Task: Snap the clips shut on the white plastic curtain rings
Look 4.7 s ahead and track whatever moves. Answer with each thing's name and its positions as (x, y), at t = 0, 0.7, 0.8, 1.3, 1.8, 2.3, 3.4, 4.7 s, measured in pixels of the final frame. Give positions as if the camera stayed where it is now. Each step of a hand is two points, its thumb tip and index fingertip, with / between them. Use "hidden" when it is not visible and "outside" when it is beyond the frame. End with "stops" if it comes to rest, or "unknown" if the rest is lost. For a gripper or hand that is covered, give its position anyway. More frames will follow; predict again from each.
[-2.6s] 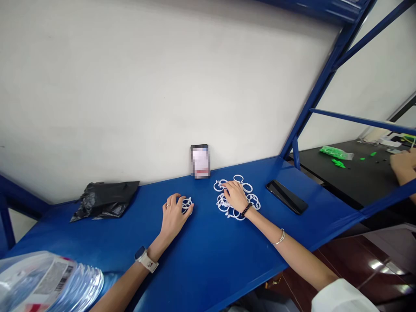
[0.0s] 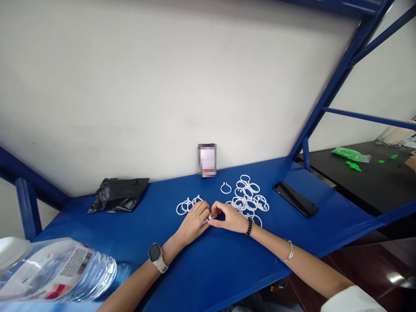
white plastic curtain ring: (209, 218) (209, 211) (209, 211) (212, 210) (212, 213) (211, 213) (200, 204) (200, 199)
white plastic curtain ring: (226, 188) (226, 188) (226, 188) (226, 188) (226, 188) (226, 188) (227, 189) (213, 205)
left hand: (213, 219)/(211, 219) (213, 217)/(213, 216) (212, 214)/(211, 217) (209, 207)/(206, 222) (209, 208)/(203, 224) (209, 210)/(201, 226) (204, 207)/(203, 203) (213, 210)/(217, 202)
right hand: (209, 223)/(212, 217) (214, 203)/(214, 205) (215, 203)/(214, 205) (216, 202)/(219, 213) (214, 207)/(217, 217) (214, 209)/(219, 222) (224, 201)/(219, 193) (214, 212)/(213, 207)

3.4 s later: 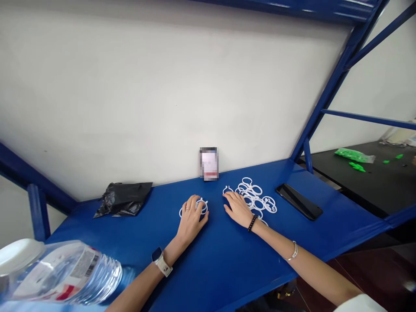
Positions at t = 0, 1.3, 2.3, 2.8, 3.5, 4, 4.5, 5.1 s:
white plastic curtain ring: (228, 192) (215, 208) (212, 210) (211, 215) (209, 218) (206, 213) (200, 208) (200, 207)
left hand: (206, 210)/(205, 207) (215, 213)/(219, 205) (209, 207)/(212, 214) (219, 218)/(219, 213) (217, 219)/(211, 223) (212, 214)/(208, 211) (205, 210)/(200, 201) (203, 209)/(200, 201)
right hand: (226, 204)/(221, 196) (216, 215)/(215, 210) (219, 204)/(215, 202) (218, 207)/(222, 211) (217, 212)/(221, 217) (227, 194)/(225, 201) (242, 187)/(242, 190) (241, 188)/(243, 189)

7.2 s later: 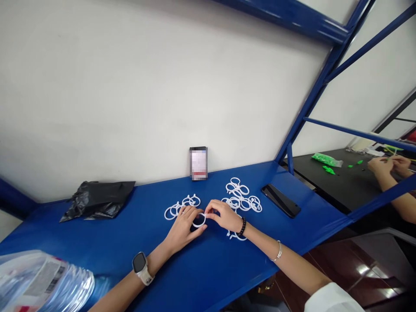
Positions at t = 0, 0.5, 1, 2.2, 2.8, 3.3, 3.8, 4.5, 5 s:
white plastic curtain ring: (235, 181) (235, 181) (235, 181) (235, 181) (237, 181) (210, 197) (205, 206) (205, 209) (206, 210)
left hand: (205, 223)/(205, 214) (204, 216)/(197, 219) (205, 218)/(197, 226) (195, 210)/(192, 197) (200, 216)/(200, 205) (201, 213)/(201, 195) (211, 207)/(209, 194) (210, 208)/(201, 205) (211, 208)/(200, 207)
right hand: (204, 214)/(206, 216) (206, 213)/(205, 217) (206, 214)/(208, 223) (238, 183)/(233, 181) (238, 184)/(235, 184) (214, 198)/(214, 193) (213, 199)/(211, 200) (212, 202)/(212, 202) (213, 201)/(214, 202)

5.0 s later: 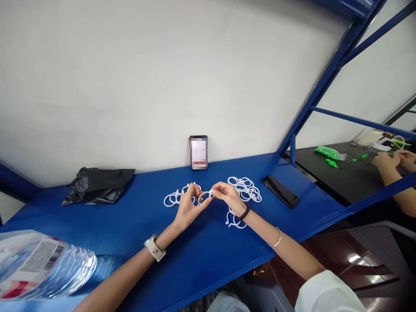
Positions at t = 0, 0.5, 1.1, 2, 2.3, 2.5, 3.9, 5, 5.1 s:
white plastic curtain ring: (205, 198) (199, 193) (198, 192) (195, 189) (195, 189) (195, 189) hidden hidden hidden
white plastic curtain ring: hidden hidden hidden (222, 198) (213, 210) (208, 208) (210, 213) (209, 251) (211, 242)
white plastic curtain ring: hidden hidden (232, 181) (222, 186) (217, 191) (223, 183) hidden (226, 183) (226, 183)
left hand: (210, 197)/(199, 196) (205, 192)/(198, 190) (201, 195)/(203, 188) (212, 201)/(214, 187) (218, 204)/(222, 199) (213, 199)/(218, 202) (206, 194)/(211, 187) (218, 233)/(213, 239) (217, 224)/(214, 229)
right hand: (212, 190)/(213, 191) (218, 181)/(214, 181) (234, 177)/(233, 179) (223, 180)/(220, 181) (218, 185)/(215, 186) (224, 178)/(221, 179) (218, 188)/(214, 192) (222, 200)/(219, 205) (219, 203)/(218, 208)

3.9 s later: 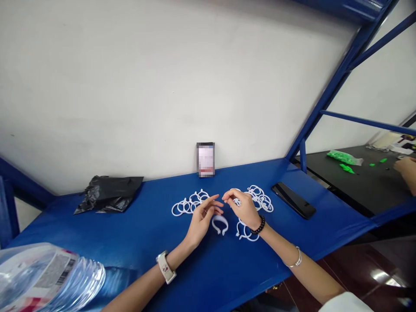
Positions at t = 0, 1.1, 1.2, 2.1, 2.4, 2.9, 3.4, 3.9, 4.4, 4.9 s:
white plastic curtain ring: (220, 224) (220, 266) (221, 256) (222, 197) (220, 200) (220, 206) (208, 200) (204, 198) hidden hidden
white plastic curtain ring: hidden (235, 191) (235, 191) (235, 191) (235, 191) (235, 191) (235, 191) (233, 184) (216, 203) (214, 208)
left hand: (215, 203)/(220, 195) (228, 246)/(223, 252) (227, 236)/(224, 241) (221, 203)/(220, 192) (222, 205)/(220, 193) (225, 210)/(222, 200) (211, 201)/(208, 191) (205, 200)/(201, 190) (218, 207)/(215, 191) (220, 209)/(215, 210)
right hand: (227, 197)/(223, 201) (232, 210)/(228, 215) (228, 214)/(227, 218) (221, 199)/(221, 190) (222, 197)/(220, 196) (224, 198)/(220, 201) (239, 181)/(235, 181) (236, 189)/(235, 190) (223, 201)/(218, 195) (220, 206)/(221, 208)

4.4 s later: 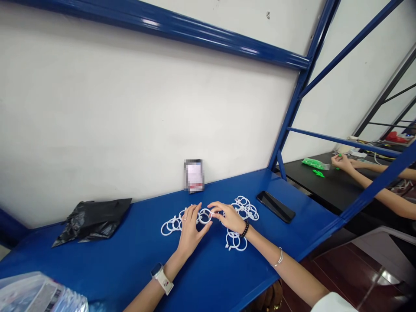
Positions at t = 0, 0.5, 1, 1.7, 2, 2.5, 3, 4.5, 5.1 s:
white plastic curtain ring: (205, 216) (202, 220) (201, 223) (202, 221) (196, 216) (192, 211) stops
white plastic curtain ring: hidden hidden hidden hidden hidden hidden (221, 218) (217, 223) (219, 237)
left hand: (208, 219)/(204, 204) (209, 221)/(205, 223) (208, 221)/(206, 227) (208, 221)/(205, 225) (200, 216)/(195, 206) (204, 221)/(207, 213) (212, 225)/(213, 219) (213, 224)/(216, 227) (217, 228)/(220, 222)
right hand: (212, 213)/(207, 208) (209, 218)/(210, 220) (210, 215)/(209, 224) (209, 213)/(209, 221) (230, 195)/(226, 195) (222, 214)/(218, 214) (222, 203)/(218, 204) (220, 213)/(213, 216) (217, 207)/(214, 206)

